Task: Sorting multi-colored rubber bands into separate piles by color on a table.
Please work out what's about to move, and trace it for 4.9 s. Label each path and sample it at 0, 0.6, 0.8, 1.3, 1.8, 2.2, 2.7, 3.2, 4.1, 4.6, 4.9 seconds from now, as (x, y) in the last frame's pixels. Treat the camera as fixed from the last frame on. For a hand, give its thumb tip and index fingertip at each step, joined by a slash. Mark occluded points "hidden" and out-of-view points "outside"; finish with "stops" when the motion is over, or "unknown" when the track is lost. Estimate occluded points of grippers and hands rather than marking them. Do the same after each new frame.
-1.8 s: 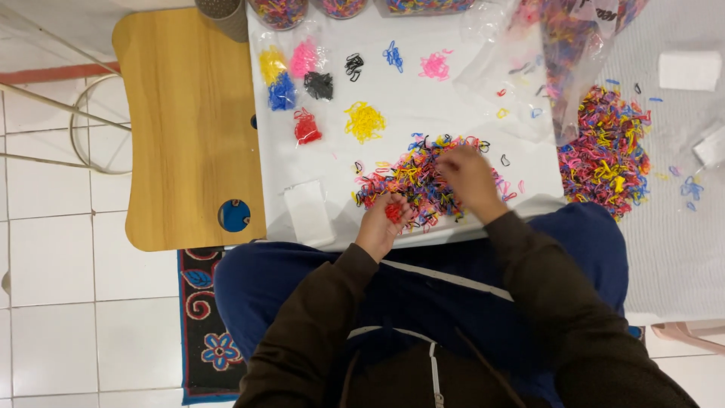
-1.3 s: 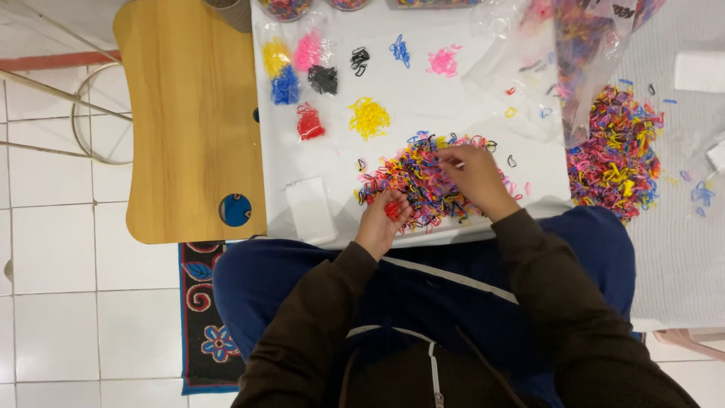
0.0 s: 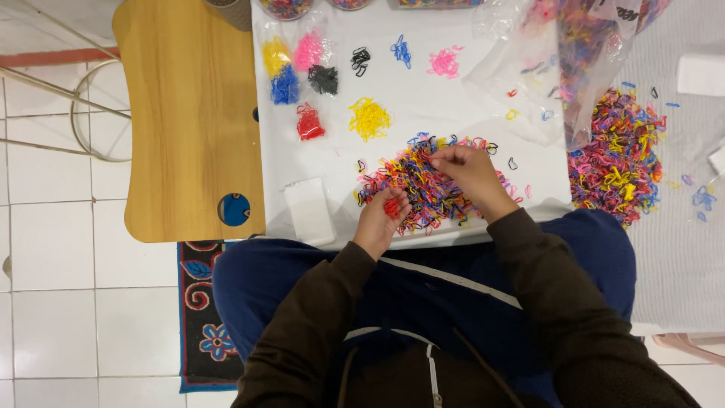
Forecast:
bunch of red rubber bands: (392, 207) (391, 208) (390, 207) (394, 204) (391, 204) (392, 205) (376, 200) (384, 202) (375, 197) (378, 198) (382, 199)
left hand: (389, 189)/(400, 191) (388, 189)/(401, 188) (387, 189)/(399, 187) (391, 185)/(405, 183) (387, 185)/(401, 183) (390, 186)/(402, 183) (371, 185)/(380, 179) (379, 185)/(391, 179) (365, 181)/(378, 176) (369, 181)/(381, 177) (374, 182)/(386, 178)
right hand: (434, 162)/(432, 159) (425, 172)/(425, 165) (425, 169)/(426, 163) (416, 191)/(410, 189) (434, 166)/(432, 162) (426, 173)/(425, 164) (415, 213)/(412, 206) (421, 173)/(417, 170) (440, 203)/(439, 194) (437, 176)/(431, 169) (433, 172)/(430, 160)

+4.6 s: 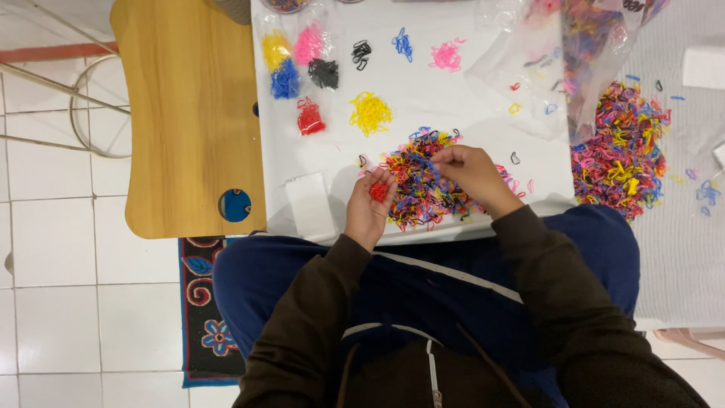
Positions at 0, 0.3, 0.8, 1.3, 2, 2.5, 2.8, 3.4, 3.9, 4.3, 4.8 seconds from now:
bunch of red rubber bands: (378, 192) (382, 192) (385, 192) (394, 195) (360, 189) (339, 187) (341, 188) (376, 190) (409, 193) (438, 195) (443, 178)
small clear bag of red rubber bands: (309, 118) (309, 118) (309, 118) (309, 118) (309, 118) (309, 118) (309, 118) (309, 118) (308, 111) (321, 124) (394, 201)
left hand: (369, 174)/(381, 170) (374, 175)/(386, 171) (378, 175)/(391, 171) (386, 176)/(400, 172) (344, 174)/(357, 173) (320, 177)/(332, 174) (323, 177)/(334, 175) (382, 178)/(383, 154) (334, 112)/(276, 106) (333, 127)/(312, 120) (396, 214)/(387, 185)
right hand: (437, 169)/(431, 162) (433, 165)/(430, 153) (427, 166)/(426, 155) (410, 185)/(406, 177) (418, 196)/(413, 185) (384, 210)/(375, 201) (394, 187)/(392, 182) (377, 164)/(365, 163) (437, 190)/(436, 173) (441, 178)/(428, 178) (420, 184)/(412, 176)

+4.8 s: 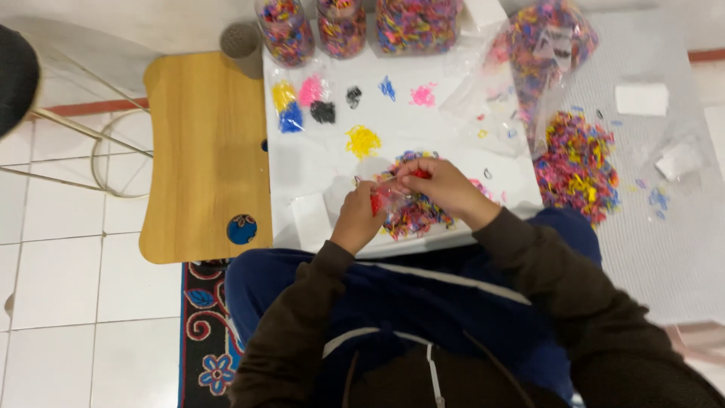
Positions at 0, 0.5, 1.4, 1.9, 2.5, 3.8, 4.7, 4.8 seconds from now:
small clear bag of red rubber bands: (383, 201) (388, 197) (395, 200) (390, 196) (384, 194) (304, 130) stops
left hand: (385, 214)/(376, 190) (387, 212)/(380, 194) (407, 209)/(395, 193) (404, 201)/(392, 190) (403, 199)/(384, 185) (321, 133)/(293, 121) (366, 184)/(362, 181) (371, 182)/(368, 180)
right hand: (402, 180)/(396, 176) (400, 189)/(397, 189) (404, 192)/(396, 189) (402, 188)/(388, 180) (377, 210)/(378, 191) (438, 188)/(435, 184) (441, 208)/(439, 203) (441, 210)/(439, 204)

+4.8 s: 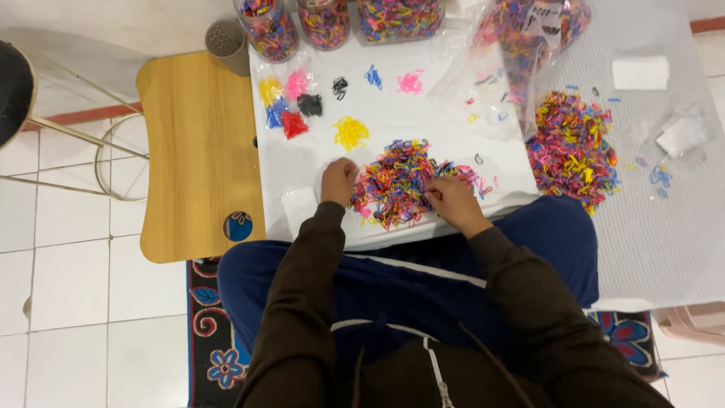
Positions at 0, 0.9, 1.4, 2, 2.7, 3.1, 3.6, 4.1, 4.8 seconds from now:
handful of multicolored rubber bands: hidden hidden hidden hidden hidden (513, 61) (482, 114) (401, 171) hidden
left hand: (357, 171)/(354, 170) (385, 200)/(374, 176) (386, 201)/(376, 181) (390, 208)/(380, 185) (386, 207)/(372, 179) (388, 204)/(372, 176) (391, 199)/(376, 174) (390, 210)/(381, 181) (389, 206)/(379, 190)
right hand: (426, 196)/(424, 190) (416, 180)/(411, 169) (433, 166)/(425, 156) (432, 154)/(420, 150) (489, 68)/(492, 57) (511, 47)/(511, 42) (486, 102)/(479, 107) (406, 175)/(391, 161) (408, 181)/(405, 177)

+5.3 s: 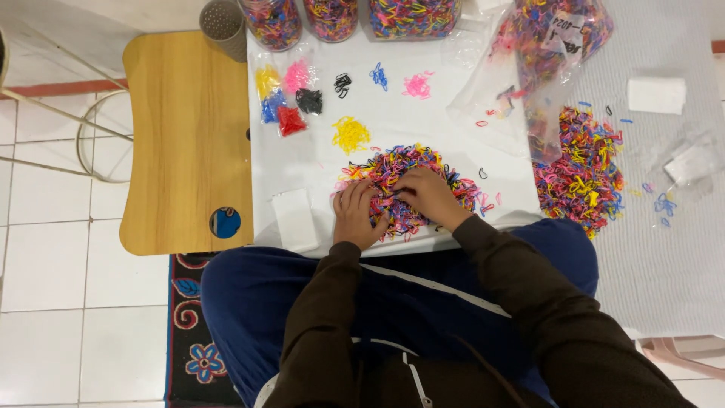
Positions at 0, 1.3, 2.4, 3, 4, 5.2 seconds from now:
small clump of black rubber bands: (397, 193) (394, 183) (334, 88) hidden hidden hidden
left hand: (387, 215)/(376, 193) (399, 191)/(393, 170) (336, 98)/(332, 77) (381, 212)/(360, 182) stops
right hand: (400, 196)/(397, 190) (401, 189)/(391, 175) (418, 162)/(408, 146) (416, 155)/(412, 149) (367, 186)/(358, 181) (369, 148)/(358, 139)

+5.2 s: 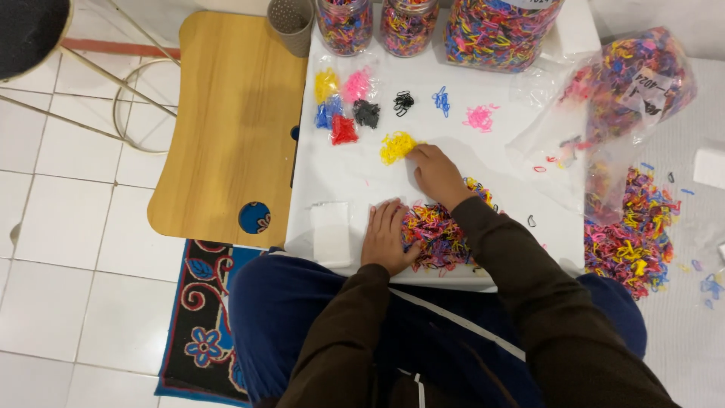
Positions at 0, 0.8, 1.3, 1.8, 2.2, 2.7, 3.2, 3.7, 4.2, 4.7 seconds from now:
left hand: (419, 245)/(407, 208) (420, 244)/(407, 208) (421, 247)/(409, 211) (419, 245)/(409, 210) (420, 246)/(413, 212) (421, 244)/(410, 210) (420, 245)/(409, 209) (421, 244)/(410, 209) (421, 243)/(411, 212) (439, 171)/(434, 165)
right hand: (419, 171)/(409, 159) (451, 201)/(441, 195) (451, 183)/(449, 176) (427, 156)/(426, 154) (454, 228)/(451, 224) (473, 208)/(467, 205) (446, 187)/(436, 176) (447, 188)/(434, 188) (472, 227)/(463, 213) (480, 215)/(474, 201)

